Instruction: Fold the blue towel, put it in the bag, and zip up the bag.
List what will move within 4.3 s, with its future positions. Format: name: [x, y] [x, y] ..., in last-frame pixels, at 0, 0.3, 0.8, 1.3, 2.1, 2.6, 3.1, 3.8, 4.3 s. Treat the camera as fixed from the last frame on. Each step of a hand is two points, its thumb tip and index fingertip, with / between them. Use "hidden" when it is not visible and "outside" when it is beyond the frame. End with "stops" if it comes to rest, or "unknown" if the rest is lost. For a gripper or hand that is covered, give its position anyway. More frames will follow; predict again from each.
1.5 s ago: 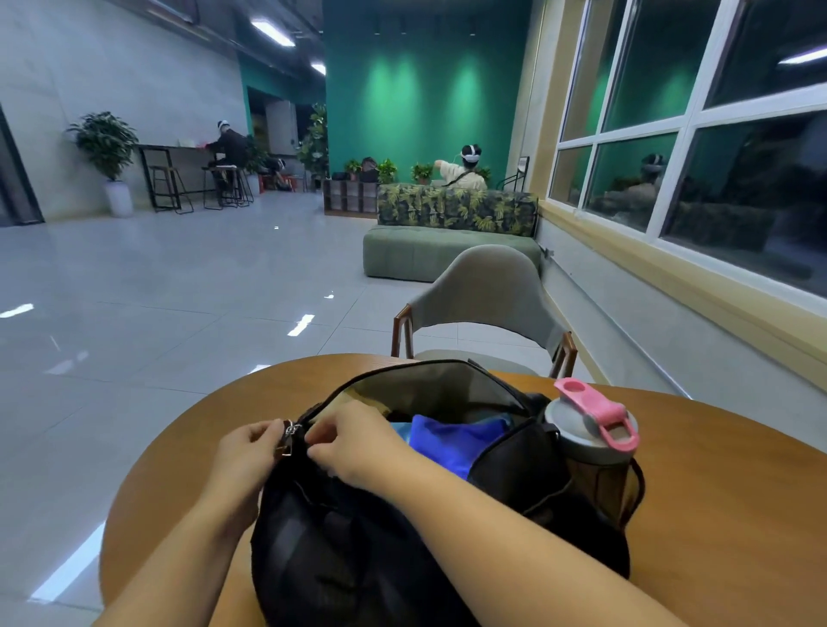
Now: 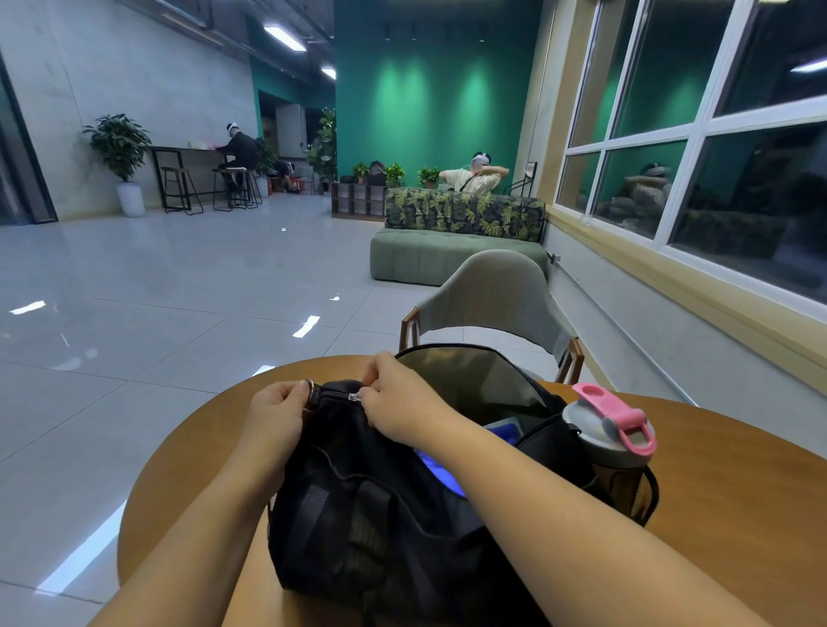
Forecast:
black duffel bag: [433, 504] [437, 492] [442, 495] [445, 498] [442, 493] [435, 507] [440, 518] [455, 533] [448, 507]
left hand: [306, 381]/[325, 395] [276, 376]/[285, 394] [425, 396]/[436, 384] [432, 391]/[441, 379] [563, 383]/[563, 390] [553, 405]/[552, 412] [491, 425]/[499, 412] [429, 473]/[419, 465] [453, 486]/[428, 400]
right hand: [367, 384]/[363, 384] [440, 378]/[436, 379] [444, 385]/[445, 385] [604, 385]/[602, 389] [617, 387]/[611, 390] [621, 415]/[616, 411] [633, 410]/[624, 407] [570, 475]/[566, 474] [494, 480]/[493, 412]

